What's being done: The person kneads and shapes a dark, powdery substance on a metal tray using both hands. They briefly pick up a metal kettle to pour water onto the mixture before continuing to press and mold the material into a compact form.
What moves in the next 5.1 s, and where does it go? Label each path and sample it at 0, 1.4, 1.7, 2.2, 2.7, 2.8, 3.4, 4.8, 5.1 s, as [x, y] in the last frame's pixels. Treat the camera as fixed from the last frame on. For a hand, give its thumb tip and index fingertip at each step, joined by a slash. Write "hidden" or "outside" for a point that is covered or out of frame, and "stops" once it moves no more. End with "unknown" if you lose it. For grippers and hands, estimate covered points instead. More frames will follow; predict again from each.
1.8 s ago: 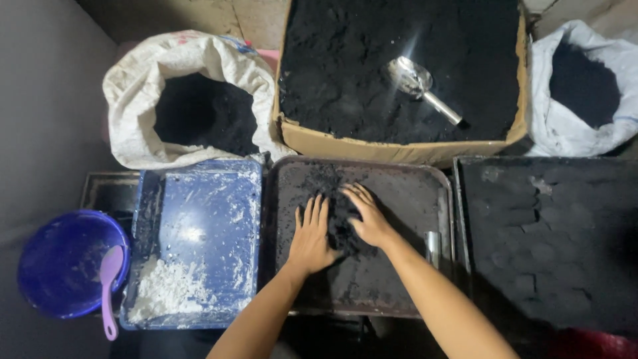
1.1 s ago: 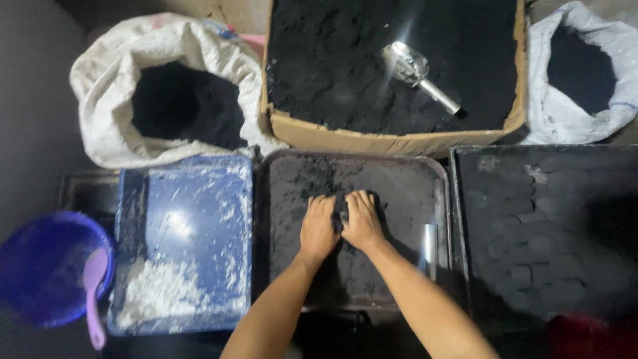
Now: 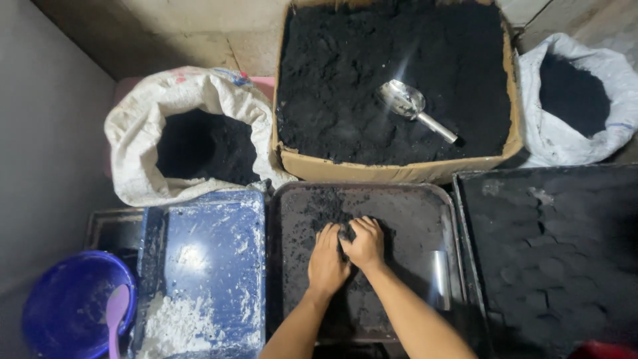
black charcoal dough lump: [346, 237] [357, 235] [356, 243] [347, 247] [351, 251] [351, 251] [348, 255] [355, 239] [356, 239]
left hand: [346, 254]/[342, 227] [352, 248]/[349, 235] [351, 259]/[348, 231] [346, 270]/[340, 227] [345, 264]/[347, 242] [350, 273]/[342, 238] [341, 267]/[344, 237] [356, 246]/[351, 224] [345, 235]/[349, 228]
right hand: [345, 229]/[349, 225] [361, 246]/[358, 225] [363, 257]/[359, 227] [356, 263]/[349, 227] [361, 259]/[351, 236] [358, 264]/[355, 234] [356, 273]/[349, 238] [367, 254]/[353, 222] [367, 254]/[357, 221]

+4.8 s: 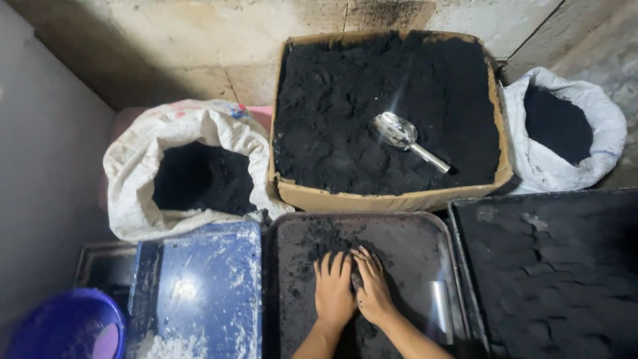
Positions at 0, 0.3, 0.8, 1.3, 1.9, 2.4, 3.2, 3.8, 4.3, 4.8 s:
black charcoal dough lump: [354, 271] [355, 271] [349, 282] [351, 275] [350, 295] [352, 283] [349, 279] [345, 280] [346, 284] [339, 280]
left hand: [355, 279]/[349, 256] [344, 267]/[348, 261] [354, 304]/[344, 261] [346, 296]/[345, 268] [353, 333]/[333, 280] [345, 297]/[346, 278] [361, 305]/[340, 254] [355, 299]/[335, 261] [367, 322]/[339, 261] [340, 296]/[333, 265]
right hand: [367, 286]/[351, 253] [366, 286]/[355, 252] [358, 298]/[353, 261] [364, 280]/[348, 256] [369, 316]/[369, 279] [361, 292]/[353, 264] [349, 276]/[342, 256] [336, 291]/[349, 253] [341, 295]/[346, 261] [351, 276]/[343, 262]

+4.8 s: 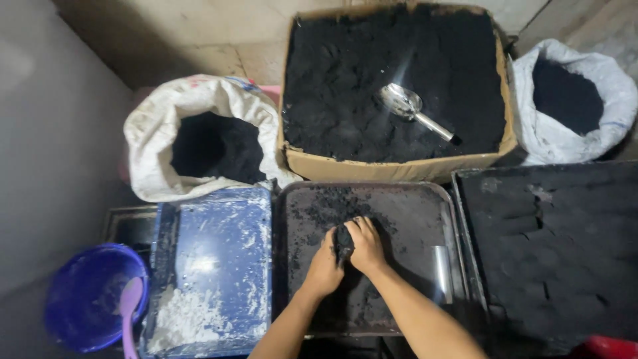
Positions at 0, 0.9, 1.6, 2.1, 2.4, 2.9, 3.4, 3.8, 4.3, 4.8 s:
left hand: [344, 254]/[338, 226] [349, 260]/[345, 227] [344, 261]/[338, 227] [351, 266]/[342, 223] [345, 263]/[342, 228] [334, 269]/[335, 224] [362, 268]/[331, 231] [347, 255]/[340, 226] [340, 239]/[343, 232] [365, 280]/[330, 220]
right hand: [354, 239]/[347, 226] [358, 250]/[355, 224] [343, 244]/[350, 220] [351, 265]/[348, 219] [357, 248]/[347, 223] [361, 261]/[347, 223] [347, 252]/[340, 227] [359, 249]/[347, 234] [359, 235]/[358, 228] [353, 239]/[366, 210]

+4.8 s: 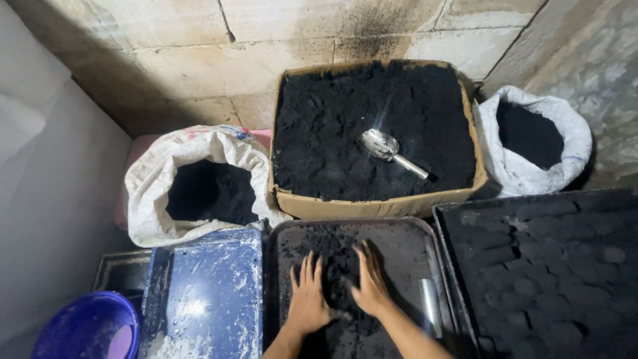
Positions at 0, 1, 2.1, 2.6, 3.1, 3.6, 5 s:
black charcoal dough lump: [340, 277] [343, 269] [346, 291] [337, 295] [337, 289] [350, 303] [340, 295]
left hand: [355, 317]/[319, 257] [337, 284]/[334, 269] [337, 306]/[342, 272] [334, 315]/[324, 274] [338, 292]/[333, 274] [346, 339]/[325, 291] [332, 299]/[333, 280]
right hand: [342, 276]/[354, 246] [342, 274]/[349, 269] [358, 294]/[344, 274] [348, 304]/[331, 276] [350, 289]/[336, 273] [371, 343]/[377, 307] [351, 304]/[341, 281]

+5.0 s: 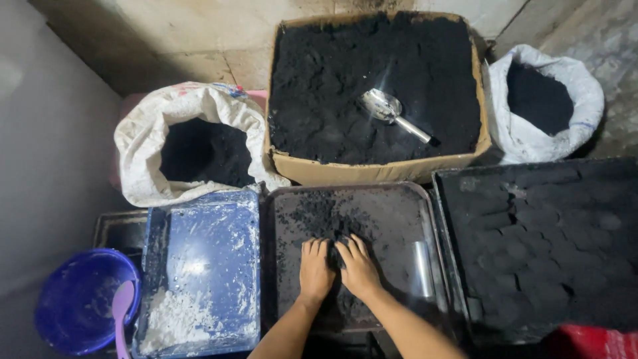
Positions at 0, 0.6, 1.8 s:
left hand: [327, 260]/[328, 242] [319, 224]/[302, 202] [330, 261]/[330, 241]
right hand: [345, 265]/[337, 243] [344, 228]/[340, 200] [341, 259]/[334, 234]

